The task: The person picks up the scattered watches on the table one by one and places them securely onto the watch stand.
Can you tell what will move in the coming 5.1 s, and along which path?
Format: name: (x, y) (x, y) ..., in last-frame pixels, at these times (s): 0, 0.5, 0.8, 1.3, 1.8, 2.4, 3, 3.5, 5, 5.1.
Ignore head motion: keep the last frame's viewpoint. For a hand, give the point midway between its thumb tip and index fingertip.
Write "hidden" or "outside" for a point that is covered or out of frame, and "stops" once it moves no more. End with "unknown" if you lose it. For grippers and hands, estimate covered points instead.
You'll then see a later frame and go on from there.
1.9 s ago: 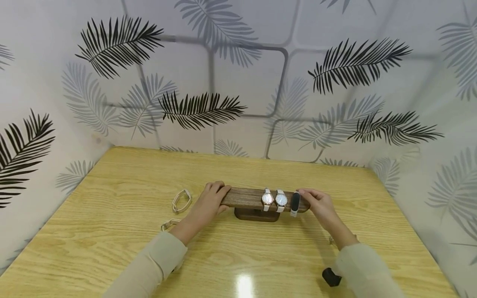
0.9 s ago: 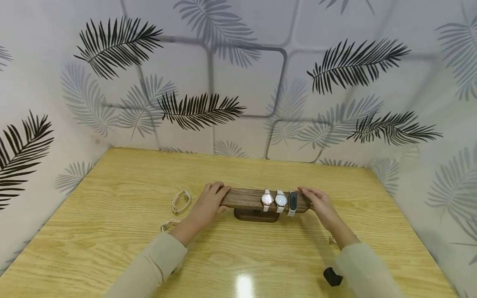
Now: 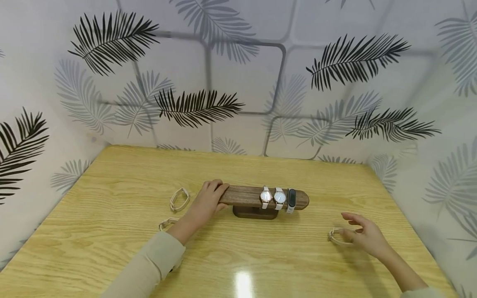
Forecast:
cream watch with round face: (340, 236) (342, 236) (341, 235) (333, 232) (317, 232) (295, 232) (268, 230) (261, 232) (217, 211) (215, 210)
right hand: (333, 215) (339, 231) (339, 230) (327, 223) (312, 223) (287, 222) (263, 225) (257, 225) (288, 195) (288, 195)

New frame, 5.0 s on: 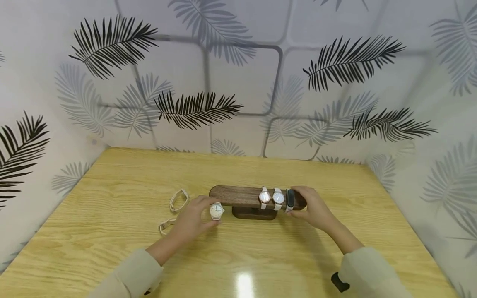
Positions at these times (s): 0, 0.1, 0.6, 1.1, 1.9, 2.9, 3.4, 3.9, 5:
cream watch with round face: (216, 211) (214, 210) (203, 202) (207, 194) (210, 195) (215, 194) (220, 194) (220, 195) (225, 196)
left hand: (222, 207) (220, 206) (212, 199) (214, 190) (217, 191) (221, 190) (225, 191) (225, 192) (230, 192)

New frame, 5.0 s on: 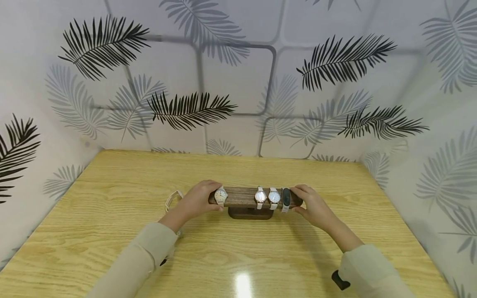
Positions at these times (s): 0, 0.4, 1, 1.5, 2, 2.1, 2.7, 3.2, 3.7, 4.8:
cream watch with round face: (221, 196) (224, 196) (235, 196) (245, 196) stops
cream watch with round white face: (174, 201) (174, 201) (174, 201) (174, 201) (174, 201) (174, 201) (177, 200) (179, 199) (182, 199) (185, 196)
left hand: (225, 193) (229, 193) (239, 194) (248, 194) (250, 194) (249, 193) (207, 184) (190, 192) (191, 196) (194, 192)

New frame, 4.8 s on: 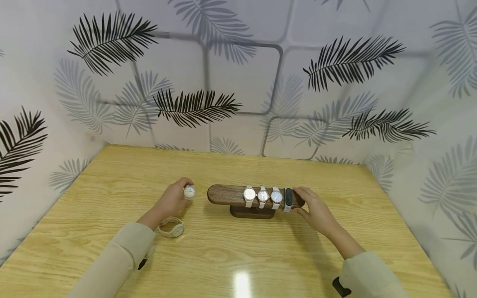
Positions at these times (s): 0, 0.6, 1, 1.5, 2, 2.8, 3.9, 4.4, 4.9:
cream watch with round white face: (189, 193) (200, 194) (204, 193) (209, 192) (217, 193) (217, 193) (226, 194) (231, 195) (235, 195)
left hand: (197, 189) (208, 190) (212, 190) (215, 190) (222, 190) (221, 191) (230, 192) (236, 192) (240, 192)

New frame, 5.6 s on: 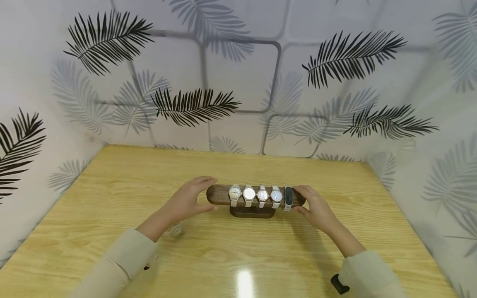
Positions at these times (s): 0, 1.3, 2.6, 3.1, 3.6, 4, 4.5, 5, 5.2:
beige watch with round cream face: (175, 230) (175, 230) (185, 209) (198, 195) (206, 191) (209, 192) (215, 193) stops
left hand: (220, 190) (185, 227) (195, 205) (207, 192) (214, 189) (217, 191) (223, 192) (219, 191) (219, 190)

